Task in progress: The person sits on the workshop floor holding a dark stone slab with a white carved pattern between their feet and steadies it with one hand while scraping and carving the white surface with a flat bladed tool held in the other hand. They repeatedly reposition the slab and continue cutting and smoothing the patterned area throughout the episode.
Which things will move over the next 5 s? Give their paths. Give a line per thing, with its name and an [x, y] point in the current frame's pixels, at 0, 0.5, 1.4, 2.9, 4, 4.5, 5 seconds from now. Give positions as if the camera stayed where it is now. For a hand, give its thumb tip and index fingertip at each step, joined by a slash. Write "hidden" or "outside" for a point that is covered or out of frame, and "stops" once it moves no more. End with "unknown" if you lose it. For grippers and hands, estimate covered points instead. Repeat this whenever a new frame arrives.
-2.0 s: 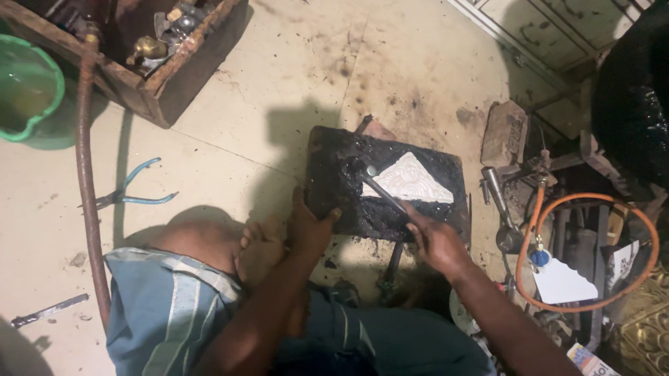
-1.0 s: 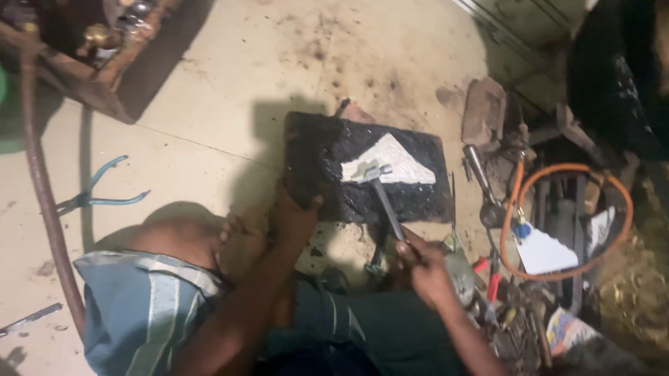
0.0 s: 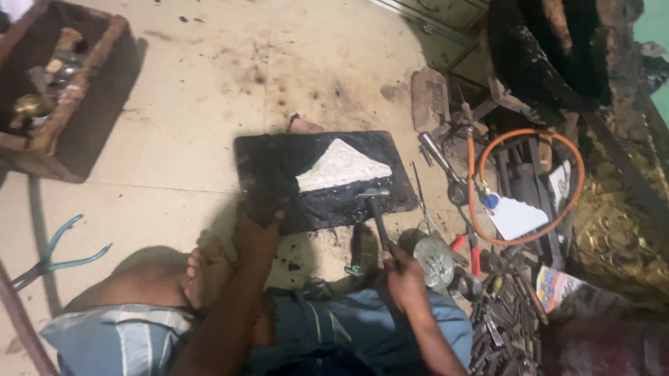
small dark-handled hammer: [380, 230] [396, 226] [360, 226] [357, 220] [390, 212] [393, 203] [398, 203]
right hand: [387, 254]/[387, 244] [397, 247]/[398, 237] [369, 253]/[367, 242] [362, 242]/[363, 224] [389, 229]/[391, 216] [395, 220]/[395, 213] [396, 217]/[398, 207]

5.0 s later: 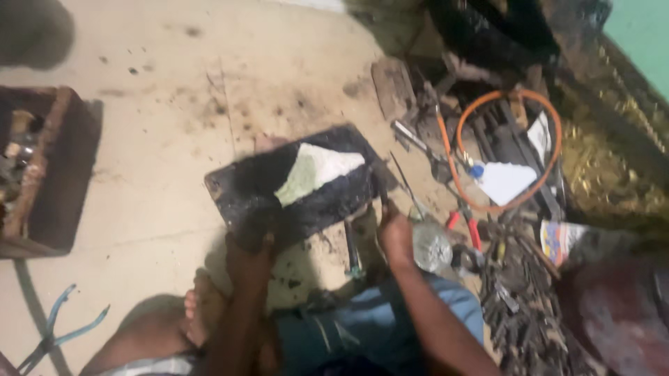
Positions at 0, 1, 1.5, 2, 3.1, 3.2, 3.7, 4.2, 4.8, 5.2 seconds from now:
small dark-handled hammer: [383, 195] [385, 195] [364, 194] [374, 206] [343, 222] [345, 227] [322, 233] [316, 239] [325, 225] [326, 239]
left hand: [273, 232]/[231, 222] [272, 237]/[230, 229] [270, 236]/[236, 227] [270, 238]/[237, 231] [266, 237]/[231, 227] [269, 235]/[229, 224] [270, 236]/[230, 228] [276, 242]/[245, 237] [272, 233]/[238, 226] [274, 233]/[236, 224]
right hand: [384, 209]/[384, 199] [391, 202]/[383, 205] [379, 206]/[370, 208] [390, 217]/[382, 220] [358, 242]/[350, 242] [352, 243]/[348, 252] [333, 251]/[330, 261] [325, 259]/[321, 250] [349, 256]/[340, 231] [339, 259]/[333, 233]

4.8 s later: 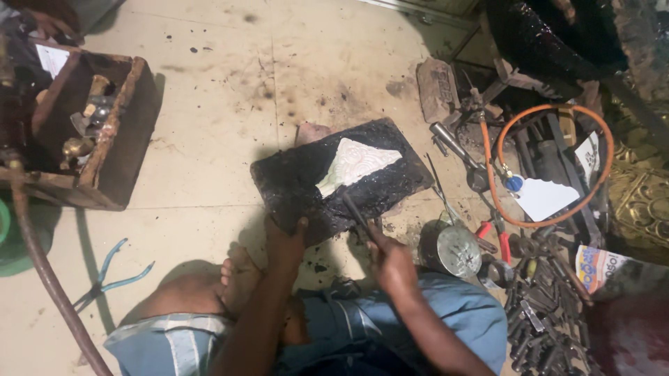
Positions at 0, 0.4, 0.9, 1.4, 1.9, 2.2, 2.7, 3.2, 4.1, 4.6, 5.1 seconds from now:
small dark-handled hammer: [359, 217] [358, 230] [353, 228] [362, 214] [349, 221] [347, 222] [367, 221] [381, 217] [369, 215] [383, 210] [400, 203]
right hand: [378, 251]/[373, 224] [369, 252]/[366, 226] [361, 251]/[358, 223] [374, 232]/[370, 219] [366, 239]/[361, 225] [364, 238]/[358, 225] [377, 239]/[369, 225] [391, 235]/[388, 217] [385, 238]/[377, 215] [390, 231]/[388, 209] [409, 224]/[405, 203]

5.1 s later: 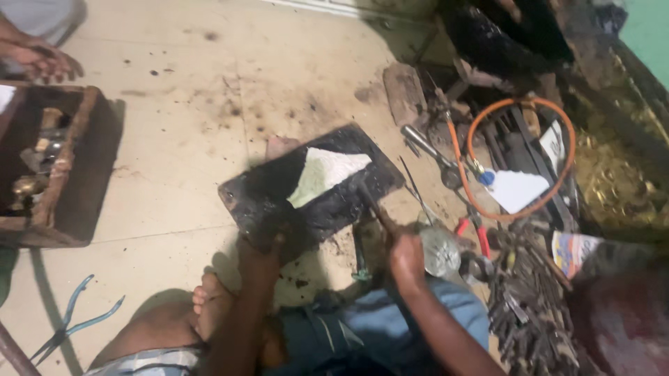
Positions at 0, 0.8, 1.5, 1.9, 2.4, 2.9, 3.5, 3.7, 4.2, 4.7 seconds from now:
small dark-handled hammer: [376, 210] [393, 199] [391, 195] [390, 189] [387, 195] [399, 197] [393, 171] [404, 173] [390, 167] [382, 145]
right hand: [387, 229]/[381, 209] [394, 215]/[395, 202] [397, 204]/[398, 189] [392, 200]/[397, 187] [386, 207]/[389, 197] [397, 200]/[403, 190] [395, 183]/[398, 178] [400, 182]/[403, 172] [396, 178]/[394, 167] [388, 158]/[389, 144]

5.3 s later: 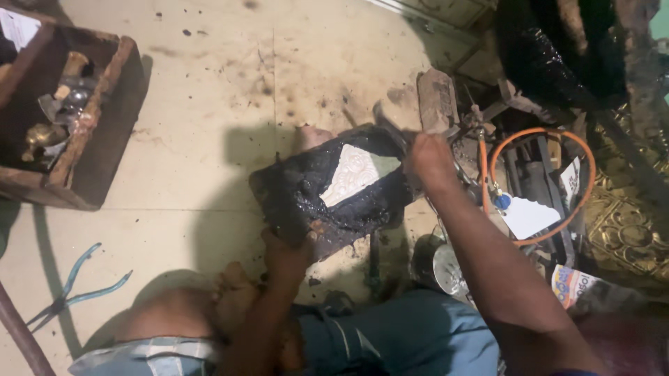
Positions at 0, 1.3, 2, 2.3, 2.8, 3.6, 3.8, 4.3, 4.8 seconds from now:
small dark-handled hammer: [394, 135] [370, 160] [379, 150] [365, 160] [364, 160] [364, 160] [360, 160] [369, 171] [363, 177]
left hand: [313, 235]/[275, 224] [328, 247]/[288, 231] [328, 244]/[292, 227] [328, 243]/[287, 222] [323, 243]/[289, 229] [321, 246]/[304, 230] [324, 244]/[306, 225] [322, 247]/[312, 235] [325, 244]/[321, 230]
right hand: [405, 151]/[413, 144] [369, 176]/[373, 165] [374, 177]/[377, 159] [370, 178]/[368, 156] [383, 175]/[374, 155] [382, 175]/[370, 157] [382, 174]/[371, 158] [385, 184]/[371, 166] [383, 196]/[374, 180]

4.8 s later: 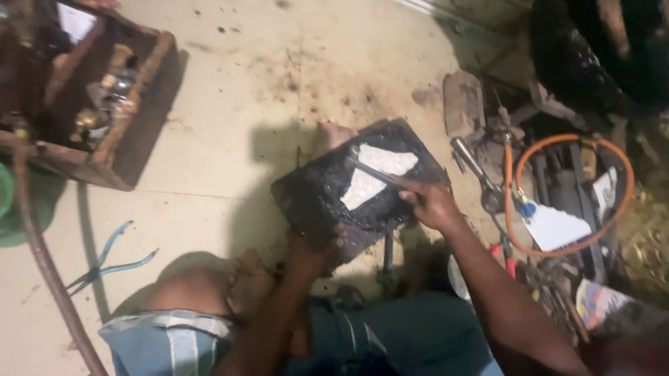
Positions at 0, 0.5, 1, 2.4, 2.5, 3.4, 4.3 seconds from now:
small dark-handled hammer: [384, 178] [382, 191] [377, 197] [384, 138] [394, 144] [388, 162] [385, 163]
left hand: [341, 242]/[339, 228] [339, 244]/[305, 225] [341, 238]/[338, 223] [345, 246]/[329, 232] [344, 243]/[312, 225] [347, 243]/[317, 220] [341, 241]/[329, 221]
right hand: [402, 199]/[394, 181] [399, 207]/[392, 187] [393, 222]/[387, 201] [411, 147]/[407, 136] [407, 155]/[405, 142] [388, 183]/[392, 167] [383, 181]/[386, 162]

